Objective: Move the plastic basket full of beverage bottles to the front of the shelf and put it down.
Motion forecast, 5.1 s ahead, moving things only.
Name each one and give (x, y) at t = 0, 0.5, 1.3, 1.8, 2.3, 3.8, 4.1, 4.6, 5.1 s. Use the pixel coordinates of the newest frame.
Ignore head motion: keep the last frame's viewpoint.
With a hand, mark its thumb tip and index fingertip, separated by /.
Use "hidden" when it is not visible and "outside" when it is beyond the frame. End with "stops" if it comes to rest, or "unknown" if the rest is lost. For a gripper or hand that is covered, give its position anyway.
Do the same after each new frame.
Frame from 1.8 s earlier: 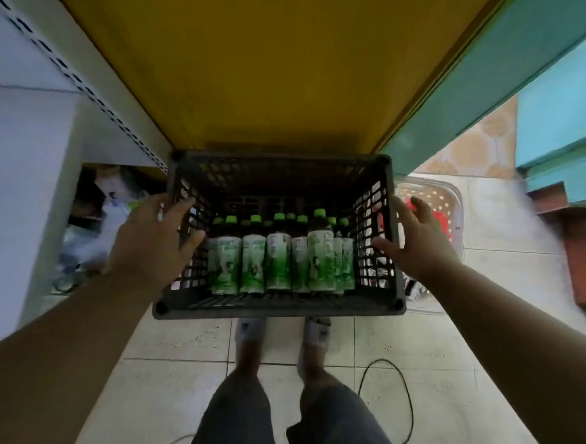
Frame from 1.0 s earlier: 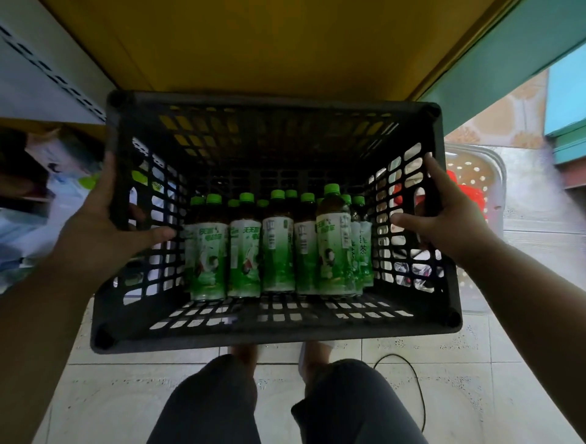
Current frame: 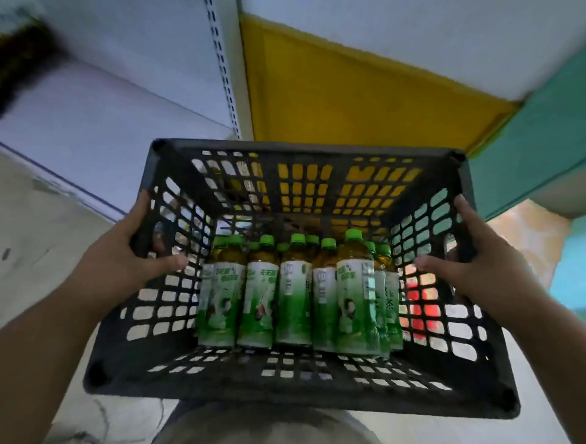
black plastic basket: (302, 275) (18, 430) outside outside outside hidden hidden hidden hidden
left hand: (190, 260)/(151, 183) outside outside outside unknown
right hand: (415, 260)/(461, 192) (151, 316)/(142, 194) outside outside outside unknown

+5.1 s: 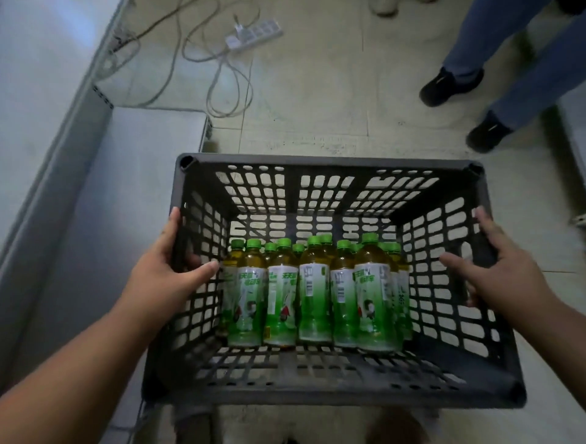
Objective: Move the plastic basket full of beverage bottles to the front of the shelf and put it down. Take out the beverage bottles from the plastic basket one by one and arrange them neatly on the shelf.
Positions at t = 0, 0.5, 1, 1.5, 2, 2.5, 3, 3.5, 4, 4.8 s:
black plastic basket: (331, 279) (309, 277) (313, 275) stops
green tea bottle: (374, 294) (374, 294) (374, 294) (340, 278) (131, 291) outside outside outside outside outside
left hand: (215, 265)/(175, 205) (231, 268)/(203, 227) (244, 284)/(213, 240) (247, 287)/(211, 239) (151, 333)/(87, 266) outside outside outside outside (244, 317)/(219, 277)
right hand: (439, 258)/(477, 203) (384, 258)/(409, 227) (337, 288)/(362, 264) (328, 265)/(348, 260) (104, 280)/(142, 221) outside outside outside outside (257, 294)/(270, 251)

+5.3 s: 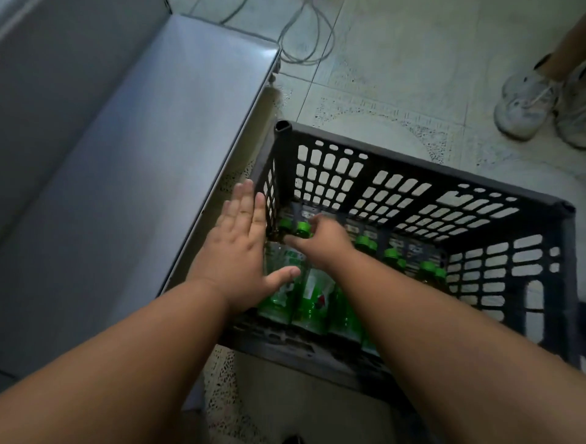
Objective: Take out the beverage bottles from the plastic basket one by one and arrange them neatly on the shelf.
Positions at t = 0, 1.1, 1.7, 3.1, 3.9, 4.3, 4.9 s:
green tea bottle: (285, 276) (310, 227) hidden hidden hidden hidden hidden
left hand: (300, 262)/(254, 187) (295, 274)/(239, 177) unknown
right hand: (284, 240)/(310, 220) (278, 200)/(305, 168) unknown

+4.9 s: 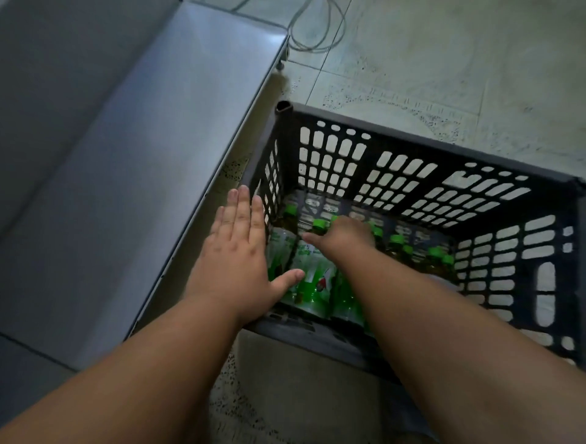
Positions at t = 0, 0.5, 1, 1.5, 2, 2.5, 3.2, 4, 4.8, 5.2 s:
green tea bottle: (311, 270) (319, 263) hidden hidden hidden outside outside stops
green tea bottle: (349, 295) (349, 295) (349, 295) (349, 295) (349, 295) (349, 295) (349, 295) (349, 295) (350, 274) (345, 231)
left hand: (303, 262)/(248, 188) (309, 267)/(250, 188) (22, 308)/outside unknown
right hand: (297, 235)/(332, 247) (307, 238)/(336, 217) unknown

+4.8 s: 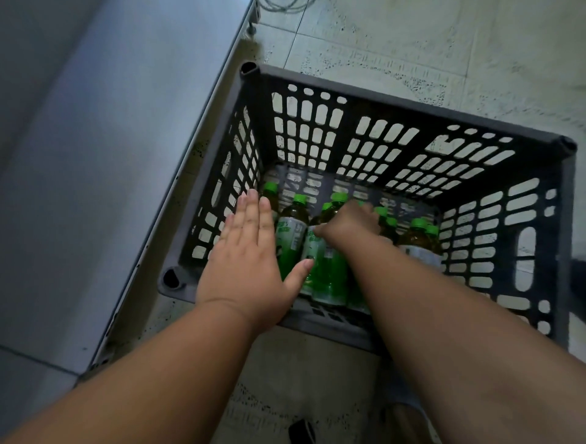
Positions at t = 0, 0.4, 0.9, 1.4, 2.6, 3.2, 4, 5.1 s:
green tea bottle: (332, 252) (304, 202) hidden hidden hidden hidden hidden hidden
green tea bottle: (362, 288) (362, 288) (362, 288) (362, 288) (362, 288) (362, 288) (372, 267) hidden
left hand: (309, 253)/(257, 190) (303, 262)/(241, 183) unknown
right hand: (313, 227)/(351, 206) (265, 176)/(300, 117) unknown

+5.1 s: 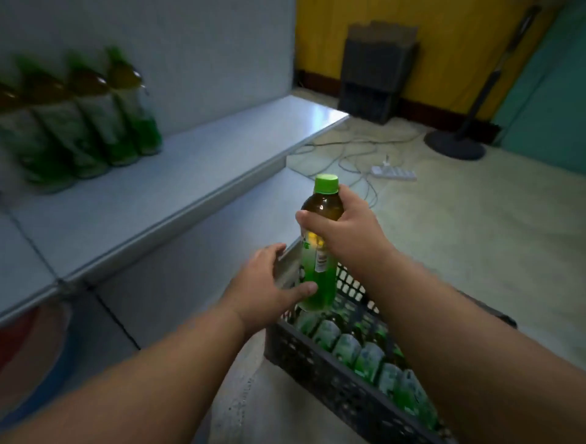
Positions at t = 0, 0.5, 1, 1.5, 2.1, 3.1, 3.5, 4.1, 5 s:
green tea bottle: (320, 243) (133, 135) (174, 102) (180, 107) (170, 96) (159, 92) (159, 92) hidden hidden
green tea bottle: (409, 389) (409, 389) (409, 389) (409, 389) (409, 389) (409, 389) (409, 389) (409, 389) (417, 325)
left hand: (317, 286)/(286, 241) (190, 193)/(161, 161) (200, 170)/(166, 146) (196, 172)/(165, 152) (196, 173)/(164, 150) (226, 177)/(216, 152) (325, 274)/(309, 236) (396, 347)/(370, 311) (393, 338)/(362, 292)
right hand: (296, 215)/(311, 204) (137, 115)/(152, 102) (155, 92)/(171, 82) (180, 132)/(190, 113) (171, 114)/(183, 100) (245, 177)/(251, 139) (342, 261)/(357, 224) (398, 349)/(431, 346) (398, 300)/(422, 291)

